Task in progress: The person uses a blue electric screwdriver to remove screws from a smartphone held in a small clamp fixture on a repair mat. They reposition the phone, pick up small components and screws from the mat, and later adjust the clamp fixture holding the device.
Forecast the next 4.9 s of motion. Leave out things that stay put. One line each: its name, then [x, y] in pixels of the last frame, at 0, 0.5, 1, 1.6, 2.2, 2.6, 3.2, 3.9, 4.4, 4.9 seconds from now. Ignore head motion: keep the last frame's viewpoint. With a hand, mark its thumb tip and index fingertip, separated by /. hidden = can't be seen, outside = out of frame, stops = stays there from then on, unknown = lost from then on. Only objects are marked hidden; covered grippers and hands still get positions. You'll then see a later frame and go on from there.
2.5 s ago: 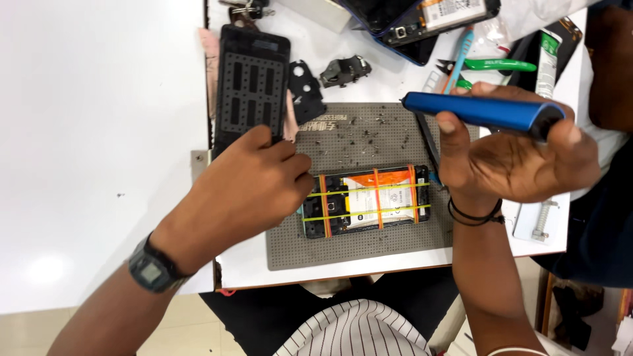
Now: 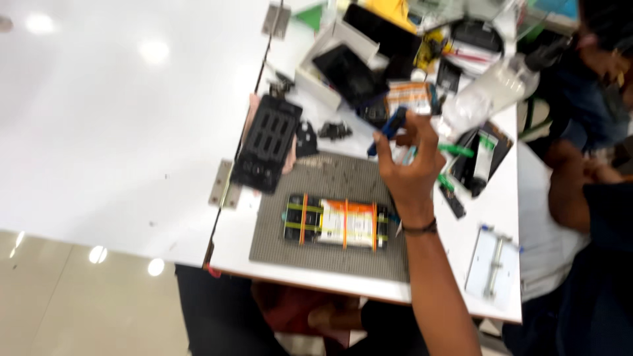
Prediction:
small black phone speaker module: [334, 131] [334, 131] [334, 131] [334, 131] [334, 131] [334, 131] [338, 141] stops

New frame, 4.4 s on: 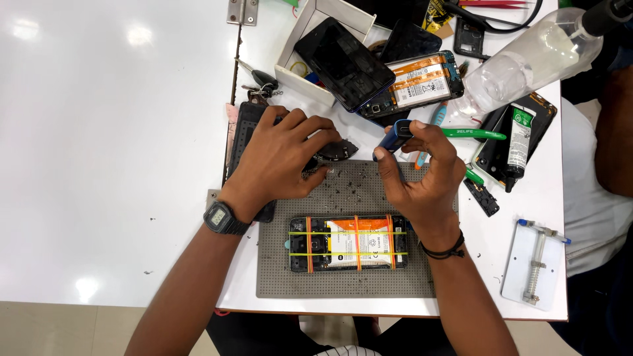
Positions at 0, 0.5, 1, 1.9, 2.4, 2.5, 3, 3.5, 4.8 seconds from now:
blue electric screwdriver: [394, 139] [394, 138] [393, 138] [393, 137] [392, 138] [393, 138] [393, 137] [395, 137] [371, 155]
left hand: [324, 173]/[332, 141] [326, 165]/[329, 142] [325, 162]/[328, 139] [333, 157]/[332, 131] [331, 155]/[328, 131] [330, 155]/[327, 132] [331, 154]/[323, 128] [319, 155]/[317, 140] [319, 154]/[311, 149]
right hand: [378, 149]/[416, 123] [379, 148]/[417, 122] [379, 148]/[416, 121] [379, 149]/[416, 120] [378, 149]/[416, 120] [378, 149]/[416, 120] [377, 148]/[416, 118] [381, 146]/[421, 118] [351, 163]/[363, 139]

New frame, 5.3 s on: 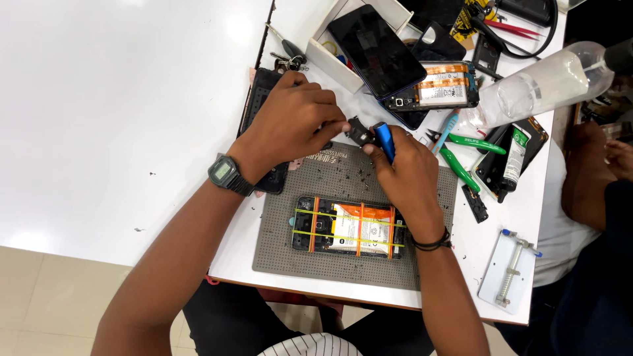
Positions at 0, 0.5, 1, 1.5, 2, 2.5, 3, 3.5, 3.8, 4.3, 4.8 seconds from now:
blue electric screwdriver: [385, 141] [387, 142] [386, 142] [385, 143] [380, 149] [477, 177] [438, 157] [417, 140] [422, 145] [421, 152] [432, 172]
left hand: [346, 127]/[337, 127] [341, 139]/[341, 131] [340, 137]/[336, 132] [340, 124]/[336, 120] [343, 122]/[337, 118] [343, 129]/[344, 126] [350, 126]/[350, 124] [357, 125]/[358, 121] [356, 122]/[356, 116] [355, 129]/[356, 121] [360, 146]/[362, 137]
right hand: [366, 146]/[381, 131] [369, 145]/[376, 134] [368, 147]/[376, 134] [368, 147]/[375, 135] [365, 153]/[373, 133] [466, 147]/[470, 140] [455, 133]/[441, 130] [399, 131]/[448, 100] [405, 146]/[449, 100] [406, 153]/[453, 110] [410, 171]/[493, 182]

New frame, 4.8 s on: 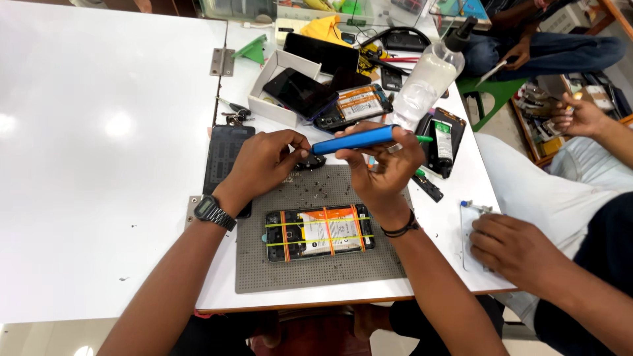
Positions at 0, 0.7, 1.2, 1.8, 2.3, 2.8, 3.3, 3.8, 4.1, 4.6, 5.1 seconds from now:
blue electric screwdriver: [354, 140] [342, 152] [324, 172] [292, 195] [287, 190] [285, 193] [278, 201] [262, 192] [262, 188] [271, 186] [271, 188]
left hand: [307, 154]/[307, 147] [311, 163]/[311, 157] [282, 210]/[290, 205] [256, 220]/[264, 220] [256, 221]/[264, 219] [257, 226]/[265, 219] [254, 230]/[261, 215] [257, 256]/[247, 223] [255, 235]/[249, 220] [258, 219]/[266, 211] [257, 223]/[266, 212]
right hand: [344, 150]/[393, 126] [330, 160]/[362, 137] [315, 187]/[352, 152] [288, 214]/[306, 182] [281, 212]/[295, 176] [280, 215]/[290, 181] [271, 226]/[274, 191] [255, 224]/[263, 184] [257, 220]/[271, 179] [277, 201]/[279, 164] [274, 202]/[275, 169]

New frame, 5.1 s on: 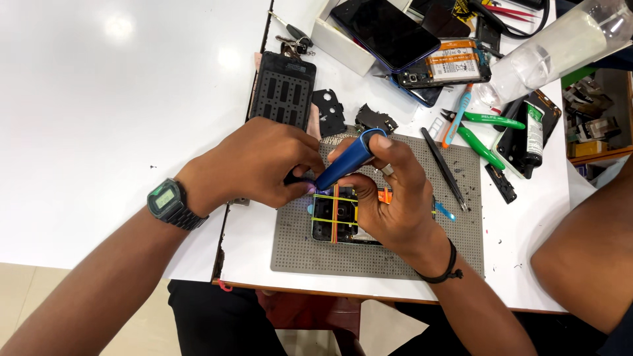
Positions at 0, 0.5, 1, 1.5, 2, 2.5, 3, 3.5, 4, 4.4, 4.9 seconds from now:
blue electric screwdriver: [348, 160] [346, 160] [344, 163] [352, 161] [348, 173] [428, 144] [369, 159] [381, 160] [398, 162] hidden hidden
left hand: [302, 191]/[315, 179] [302, 192]/[316, 179] [304, 192]/[317, 178] [303, 188]/[314, 179] [305, 197]/[312, 174] [304, 179]/[307, 159] [291, 122]/[285, 122] [452, 109]/[466, 96] outside outside outside
right hand: [340, 175]/[372, 140] [339, 176]/[371, 139] [339, 181]/[368, 141] [344, 178]/[388, 132] [349, 180]/[372, 155] [403, 160]/[477, 116] [370, 170]/[356, 145] [365, 147]/[373, 122] [409, 128]/[415, 117] [388, 136]/[392, 121] [397, 139]/[400, 122]

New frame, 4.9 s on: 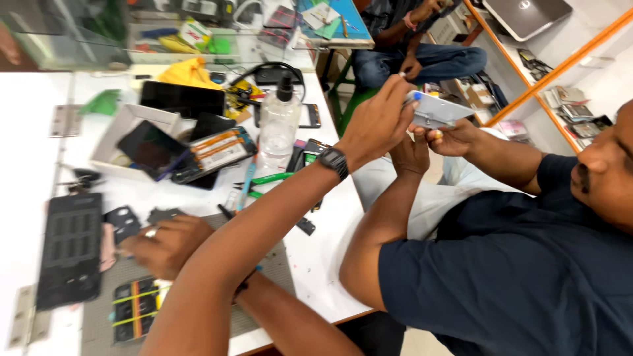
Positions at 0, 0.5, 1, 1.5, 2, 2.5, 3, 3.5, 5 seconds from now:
metal spring clamp fixture: [438, 111] [173, 241] [216, 279] [218, 282] [211, 280] [213, 283] [214, 284] [217, 282] [209, 278]
left hand: [425, 97]/[420, 80] [118, 238]/[154, 224] [163, 276]/[177, 238] [179, 288]/[182, 249] [175, 279]/[177, 248] [171, 275]/[179, 253] [170, 276]/[179, 255] [171, 282]/[179, 249] [172, 279]/[170, 243]
right hand: [142, 236]/[134, 225] [183, 226]/[183, 201] [243, 254]/[242, 235] [245, 253]/[243, 242] [216, 291]/[233, 252] [213, 290]/[233, 260] [212, 293]/[233, 263] [218, 286]/[238, 263] [241, 268]/[259, 254]

